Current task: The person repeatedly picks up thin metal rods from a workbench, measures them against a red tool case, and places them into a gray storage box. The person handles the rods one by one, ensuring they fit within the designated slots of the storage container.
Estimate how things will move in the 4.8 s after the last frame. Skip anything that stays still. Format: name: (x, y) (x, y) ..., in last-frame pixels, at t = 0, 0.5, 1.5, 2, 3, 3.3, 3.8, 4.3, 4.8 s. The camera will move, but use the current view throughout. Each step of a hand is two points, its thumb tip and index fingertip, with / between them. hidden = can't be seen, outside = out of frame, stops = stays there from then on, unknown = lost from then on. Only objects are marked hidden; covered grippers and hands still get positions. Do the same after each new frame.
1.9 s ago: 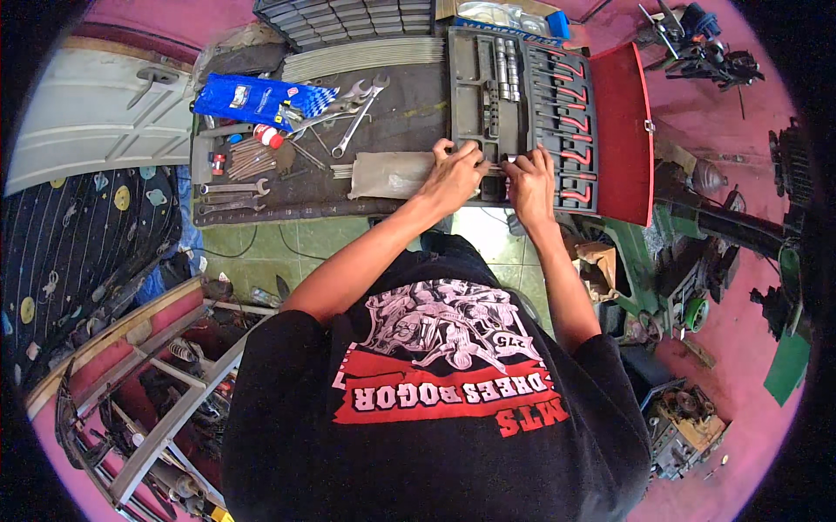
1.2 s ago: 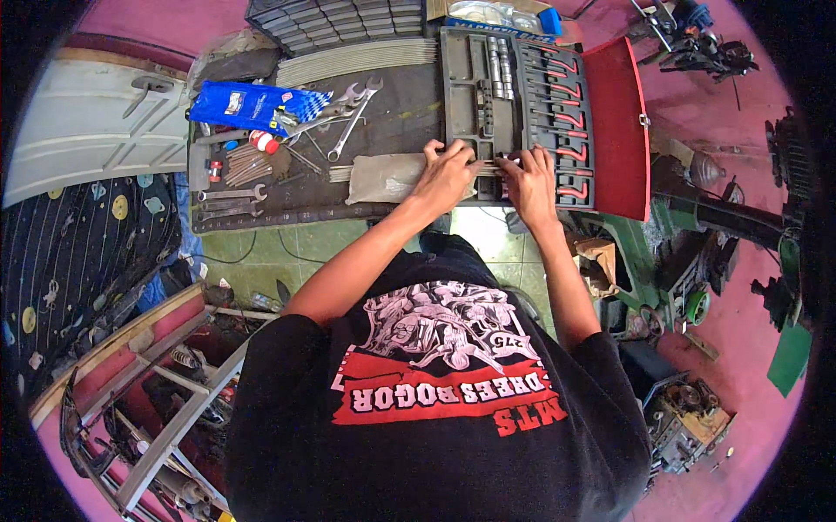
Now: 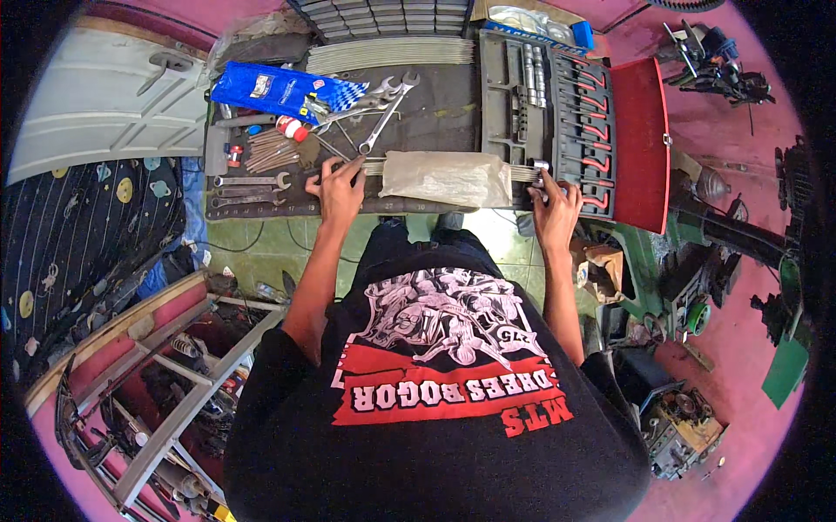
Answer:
left hand: (364, 172)/(363, 158) (369, 184)/(362, 165) (380, 177)/(381, 163) (371, 74)/(377, 65) (375, 63)/(378, 60) (377, 64)/(380, 62) (377, 62)/(378, 61) (376, 63)/(382, 58) (376, 63)/(385, 58)
right hand: (534, 191)/(546, 170) (533, 188)/(545, 170) (532, 179)/(533, 158) (433, 85)/(427, 63) (407, 66)/(406, 53) stops

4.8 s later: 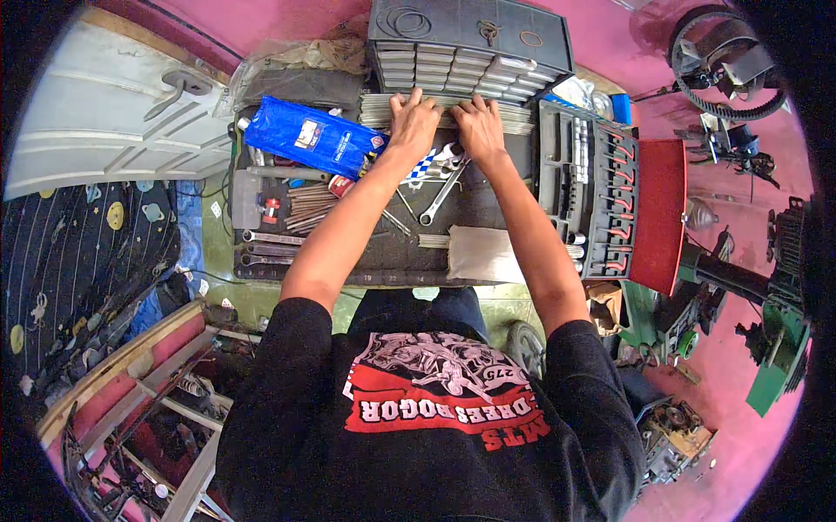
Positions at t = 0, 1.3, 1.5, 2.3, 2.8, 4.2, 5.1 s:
thin metal rod: hidden hidden hidden (457, 116) (483, 116) (647, 274) (618, 263)
left hand: (429, 119)/(437, 113) (428, 117)/(429, 115) (428, 117)/(430, 116) (428, 118)/(434, 114) (439, 120)/(442, 117) (619, 270)/(623, 265) (581, 260)/(593, 254)
right hand: (464, 124)/(456, 113) (460, 113)/(459, 110) (459, 116)/(457, 114) (456, 120)/(456, 117) (476, 122)/(474, 117) (690, 300)/(691, 285) (664, 281)/(664, 269)

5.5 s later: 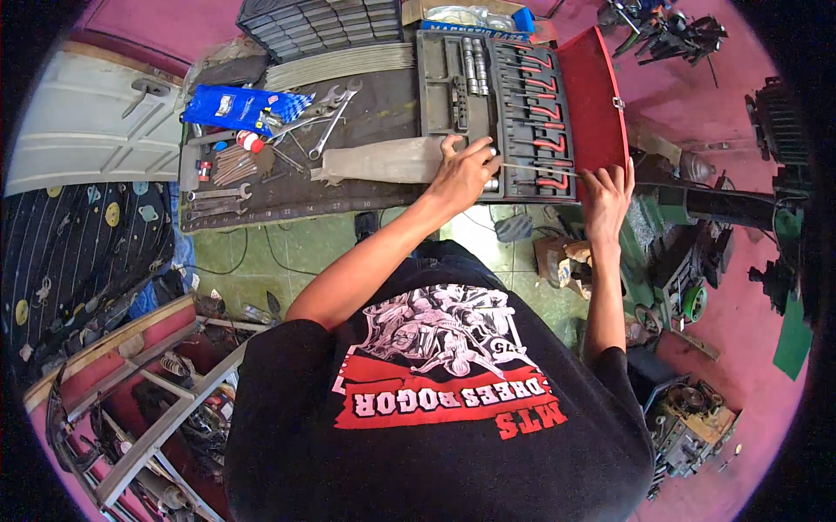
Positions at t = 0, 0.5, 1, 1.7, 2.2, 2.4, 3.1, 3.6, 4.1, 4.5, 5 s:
thin metal rod: (516, 164) (479, 166) (444, 162) (419, 163) hidden hidden hidden hidden hidden hidden hidden
left hand: (480, 173)/(498, 163) (477, 171)/(488, 162) (459, 169)/(474, 159) (442, 170)/(456, 159) (441, 170)/(454, 160) (444, 170)/(453, 159) (314, 187)/(309, 174) (325, 196)/(316, 185) (325, 193)/(318, 174) (330, 186)/(332, 169) (325, 180)/(324, 165)
right hand: (590, 184)/(584, 169) (548, 170)/(538, 159) (510, 164)/(503, 156) (489, 166)/(478, 157) (483, 166)/(475, 152) (482, 164)/(478, 149) (494, 179)/(500, 155) (485, 184)/(496, 163) (479, 187)/(496, 160) (477, 172)/(473, 153) (490, 155)/(486, 132)

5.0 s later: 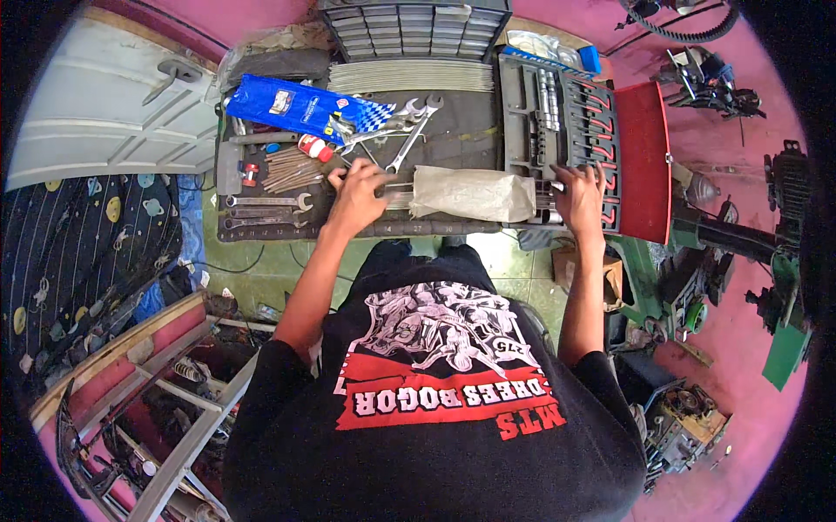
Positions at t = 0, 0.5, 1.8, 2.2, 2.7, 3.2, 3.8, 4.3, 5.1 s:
thin metal rod: hidden hidden hidden hidden hidden hidden (417, 68) (442, 89) (526, 158)
left hand: (394, 196)/(393, 181) (392, 95)/(392, 78) (391, 87)/(394, 89) (392, 86)/(394, 87) (387, 83)/(388, 85) (388, 80)/(388, 82) (387, 79)/(387, 80) (402, 93)/(404, 95) (483, 158)/(489, 154)
right hand: (556, 189)/(555, 166) (434, 101)/(429, 77) (421, 89)/(421, 88) (419, 84)/(424, 86) (416, 78)/(420, 80) (416, 76)/(420, 79) (414, 76)/(419, 77) (452, 92)/(449, 86) (593, 178)/(589, 165)

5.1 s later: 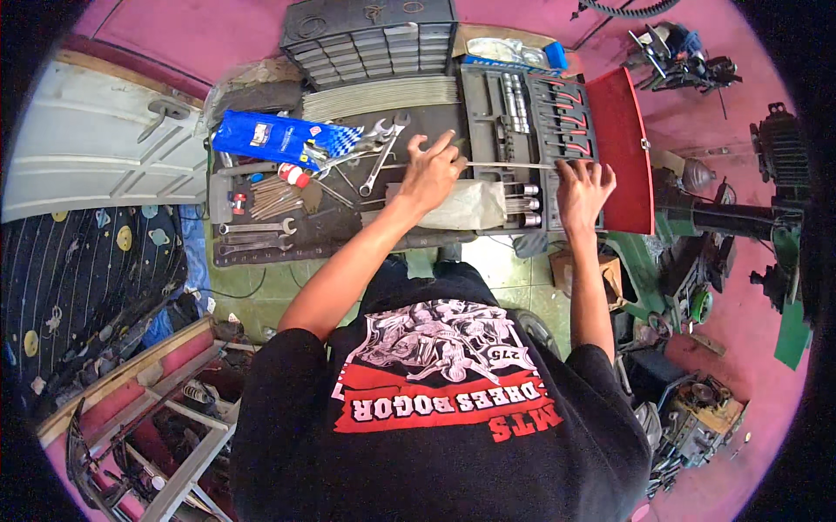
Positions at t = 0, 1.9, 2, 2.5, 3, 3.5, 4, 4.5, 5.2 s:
translucent beige sleeve of metal rods: (451, 205) (440, 203) (439, 203) (438, 203) (435, 203) (433, 202) (433, 202) (433, 204) (442, 206)
thin metal rod: (496, 164) (574, 198) (568, 196) (533, 197) (491, 200) (462, 202) hidden hidden hidden
left hand: (454, 169)/(460, 165) (531, 204)/(539, 195) (527, 200)/(535, 191) (516, 204)/(523, 194) (503, 207)/(510, 196) (494, 209)/(501, 195) (493, 211)/(499, 199) (494, 213)/(503, 200) (365, 215)/(360, 198)
right hand: (568, 176)/(562, 163) (640, 211)/(634, 197) (635, 209)/(629, 194) (601, 203)/(592, 192) (562, 202)/(551, 191) (531, 203)/(519, 194) (526, 204)/(517, 196) (528, 208)/(524, 195) (520, 215)/(537, 185)

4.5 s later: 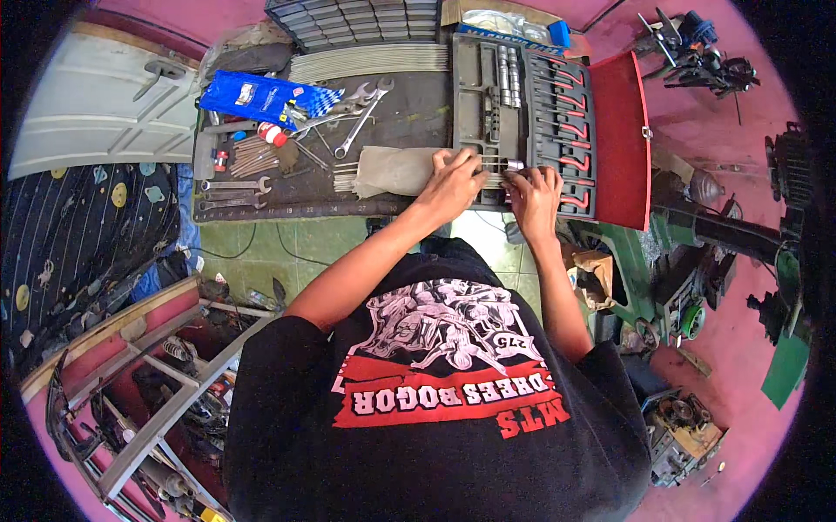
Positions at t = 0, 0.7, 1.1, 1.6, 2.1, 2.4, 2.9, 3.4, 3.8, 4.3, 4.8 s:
left hand: (475, 187)/(486, 175) (342, 178)/(339, 161) (359, 192)/(359, 167) (356, 196)/(359, 176) (343, 130)/(338, 119) (351, 81)/(350, 69) (356, 83)/(362, 69) (356, 78)/(360, 74) (359, 77)/(361, 73) (356, 72)/(361, 71) (355, 67)/(358, 67)
right hand: (513, 186)/(509, 172) (503, 192)/(523, 163) (496, 196)/(500, 157) (505, 193)/(501, 167) (480, 133)/(479, 115) (408, 92)/(404, 66) (384, 79)/(377, 65) (382, 75)/(380, 71) (381, 73)/(380, 68) (383, 71)/(382, 68) (381, 63)/(382, 64)

